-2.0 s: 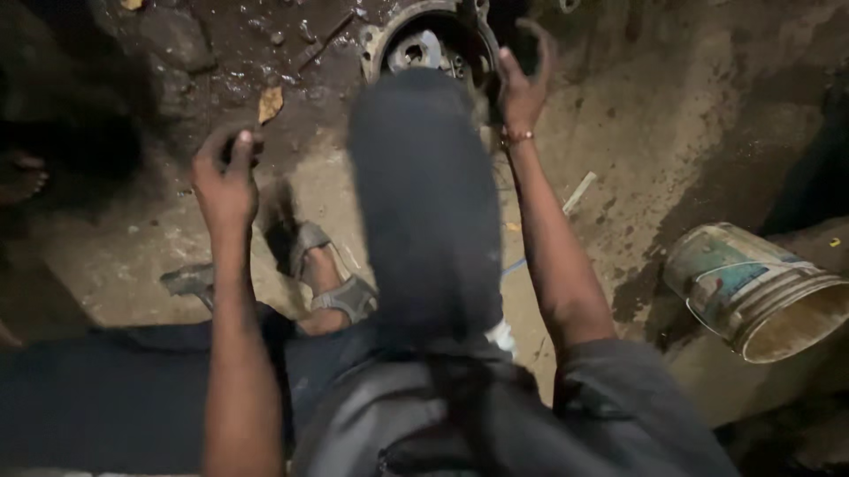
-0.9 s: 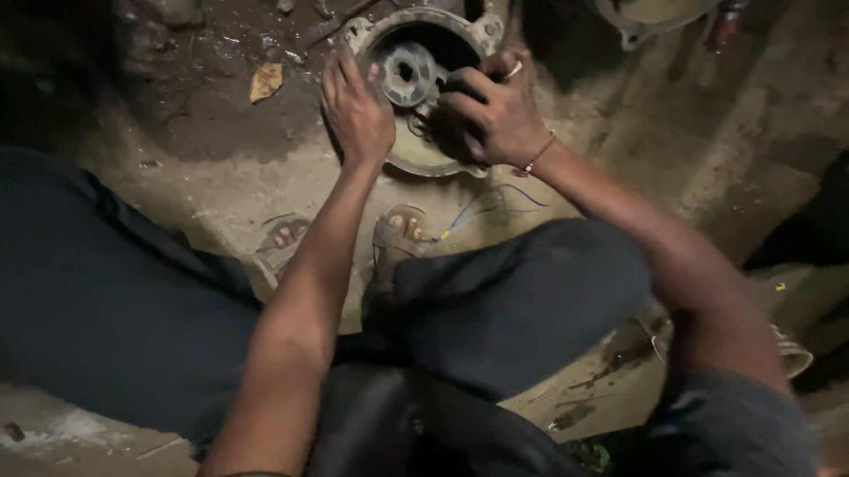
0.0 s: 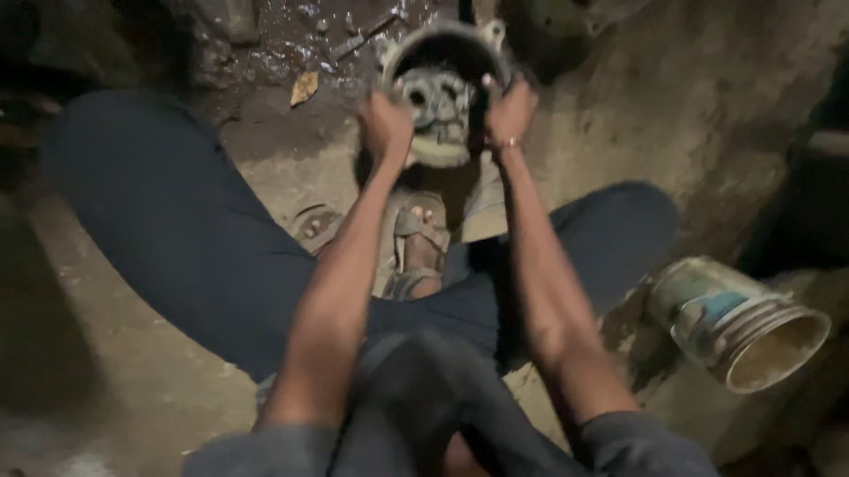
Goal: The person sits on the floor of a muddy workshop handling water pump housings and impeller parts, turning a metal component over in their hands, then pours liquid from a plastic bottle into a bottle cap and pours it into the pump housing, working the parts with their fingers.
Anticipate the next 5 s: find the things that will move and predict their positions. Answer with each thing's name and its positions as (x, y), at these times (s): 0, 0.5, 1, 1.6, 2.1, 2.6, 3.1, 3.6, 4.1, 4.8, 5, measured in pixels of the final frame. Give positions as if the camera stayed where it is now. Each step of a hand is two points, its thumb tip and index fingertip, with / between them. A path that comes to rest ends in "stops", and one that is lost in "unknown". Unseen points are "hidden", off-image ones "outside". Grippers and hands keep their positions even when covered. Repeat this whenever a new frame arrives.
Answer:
round metal pump housing with bolt lugs: (442, 93) (399, 123) (409, 113) (385, 90) stops
segmented metal thrust bearing ring: (421, 97) (421, 97) (394, 110) hidden hidden hidden (491, 72) (517, 75) (514, 53) outside outside
flat grey disc with centre hole: hidden hidden hidden (436, 109) (416, 95) (390, 122) (318, 110) (322, 96) (392, 89) (431, 27) (435, 24)
left hand: (398, 73)/(376, 71) (364, 97)/(342, 97) (359, 90)/(333, 102) (417, 92)/(399, 51) (453, 149)/(360, 53) (435, 168)/(351, 81) (359, 138)/(284, 75) (330, 126)/(327, 78) (385, 113)/(382, 71) (439, 22)/(447, 2) (438, 4)/(457, 40)
right hand: (478, 51)/(518, 46) (433, 108)/(436, 78) (391, 121)/(388, 90) (481, 98)/(469, 129) (479, 87)/(458, 105) (443, 121)/(427, 114) (481, 80)/(483, 69) (498, 74)/(505, 85) (496, 59)/(501, 43) outside outside

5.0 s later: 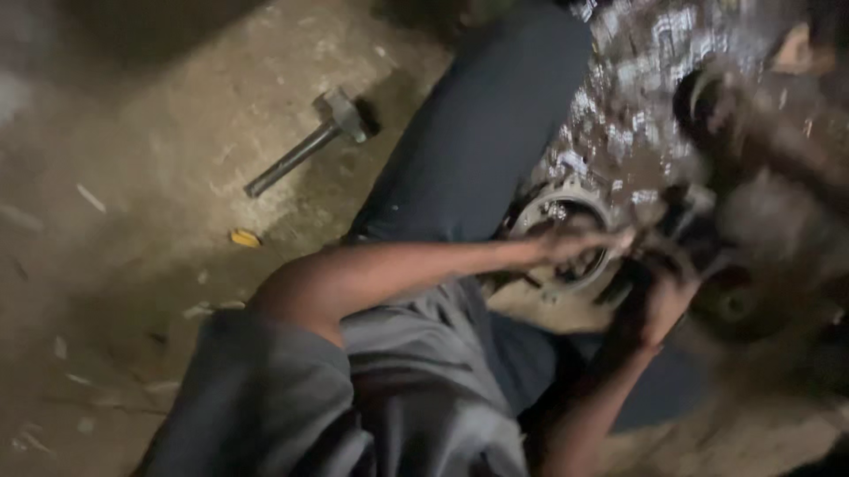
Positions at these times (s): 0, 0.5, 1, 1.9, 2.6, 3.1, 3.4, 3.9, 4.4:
segmented metal thrust bearing ring: (663, 265) (622, 252) (656, 264) (584, 246) (581, 229) (653, 192) (624, 210) (603, 241) (631, 223)
flat grey disc with centre hole: (613, 245) (602, 238) (638, 262) hidden hidden hidden hidden hidden hidden
left hand: (631, 242)/(608, 266) (620, 222)/(631, 232) (676, 312)/(647, 319) (416, 43)/(416, 46) (466, 31)/(457, 29) (710, 143)/(721, 147) (688, 173)/(693, 200) (668, 237)/(656, 236) (688, 186)/(688, 207)
right hand: (649, 255)/(651, 234) (591, 255)/(606, 217) (629, 268)/(627, 241) (588, 246)/(598, 222) (576, 229)/(604, 212) (653, 213)/(675, 189) (620, 228)/(646, 214) (638, 264)/(675, 238) (646, 259)/(681, 232)

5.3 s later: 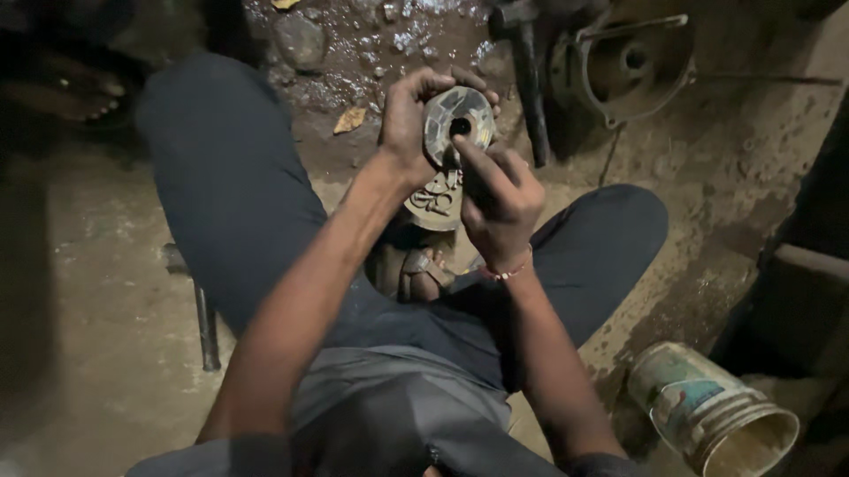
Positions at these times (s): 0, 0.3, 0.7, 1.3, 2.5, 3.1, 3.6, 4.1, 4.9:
segmented metal thrust bearing ring: (459, 126) (463, 136) (469, 146) (475, 156) (478, 164) (479, 163) (473, 164) (469, 165) (472, 179)
left hand: (440, 78)/(477, 85) (453, 95)/(484, 99) (464, 105)/(489, 109) (473, 116)/(495, 125) (483, 124)/(501, 130) (483, 123)/(501, 131) (478, 120)/(501, 129) (472, 123)/(493, 135) (473, 135)/(495, 146)
right hand: (472, 177)/(464, 138) (467, 173)/(460, 134) (475, 180)/(466, 136) (476, 183)/(467, 144) (484, 190)/(481, 146) (487, 185)/(480, 145) (479, 191)/(474, 149) (468, 191)/(463, 153) (469, 202)/(467, 162)

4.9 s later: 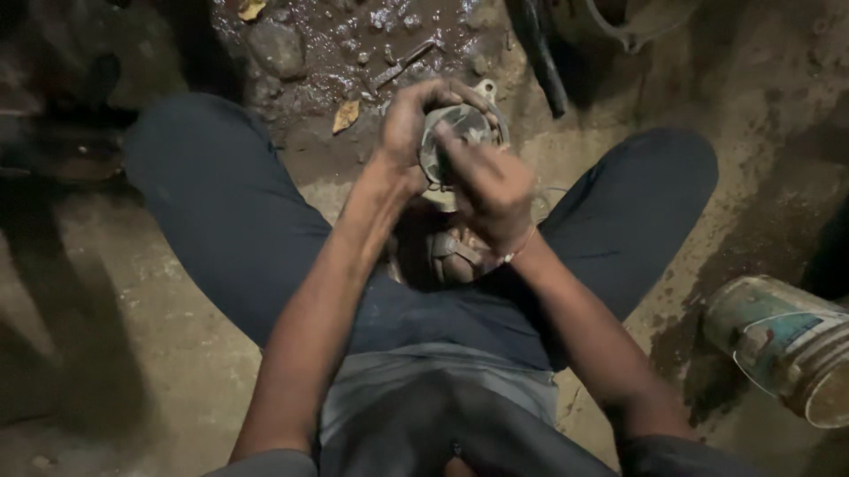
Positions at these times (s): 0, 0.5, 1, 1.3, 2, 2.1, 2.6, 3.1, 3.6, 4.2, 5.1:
segmented metal thrust bearing ring: (456, 143) (461, 140) (466, 144) (466, 145) (464, 138) (460, 138) (462, 125) (457, 127) (456, 129) (485, 100) (492, 88)
left hand: (447, 96)/(473, 102) (454, 92)/(481, 98) (462, 96)/(485, 99) (462, 95)/(484, 100) (452, 91)/(481, 95) (448, 89)/(479, 92) (440, 80)/(465, 79) (439, 89)/(464, 79) (434, 92)/(457, 88) (474, 50)/(493, 61) (486, 33)/(508, 41)
right hand: (457, 168)/(440, 127) (467, 170)/(449, 130) (472, 170)/(457, 125) (466, 166)/(452, 127) (473, 171)/(454, 127) (472, 165)/(458, 123) (463, 157)/(455, 112) (471, 150)/(471, 105) (468, 150)/(465, 106) (493, 102)/(488, 73) (490, 103)/(480, 69)

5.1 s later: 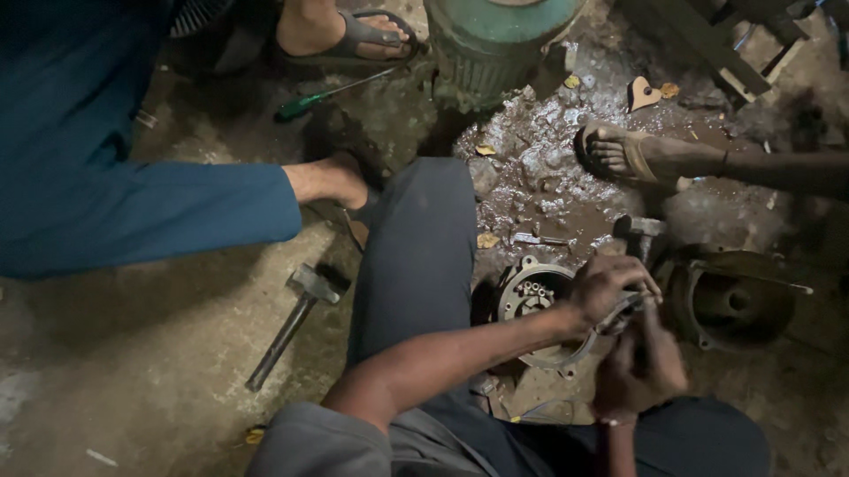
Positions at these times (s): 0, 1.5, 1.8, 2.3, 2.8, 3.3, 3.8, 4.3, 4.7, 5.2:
segmented metal thrust bearing ring: (621, 313) (634, 313) (641, 326) (626, 320) (619, 322) (585, 309) (557, 325) (576, 319) (576, 319) hidden
small scrap of sandpaper: hidden hidden hidden (669, 343) (638, 310) hidden hidden hidden hidden hidden
left hand: (641, 280)/(650, 294) (623, 272)/(668, 282) (637, 283)/(680, 291) (620, 272)/(667, 291) (611, 282)/(643, 299) (589, 285)/(602, 293) (567, 345)/(555, 299) (571, 337)/(573, 300) (501, 450)/(504, 418) outside
right hand: (634, 323)/(648, 300) (652, 333)/(682, 309) (652, 337)/(680, 313) (668, 353)/(679, 338) (615, 342)/(644, 323) (659, 333)/(680, 324) (623, 288)/(625, 282) (540, 316)/(550, 312) (505, 455)/(492, 387) unknown

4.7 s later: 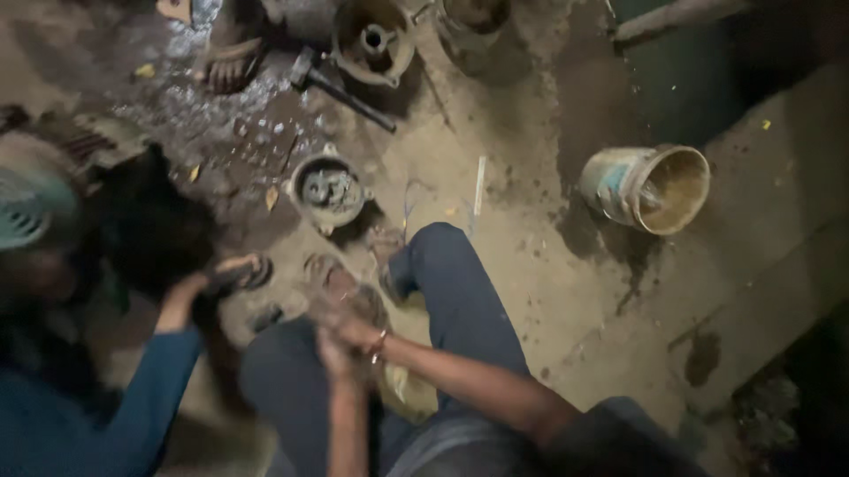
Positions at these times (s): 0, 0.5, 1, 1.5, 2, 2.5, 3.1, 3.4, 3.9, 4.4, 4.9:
left hand: (314, 310)/(322, 286) (448, 436)/(442, 391) outside outside outside outside outside outside outside outside outside
right hand: (306, 316)/(296, 291) (437, 463)/(403, 413) outside outside outside outside outside unknown

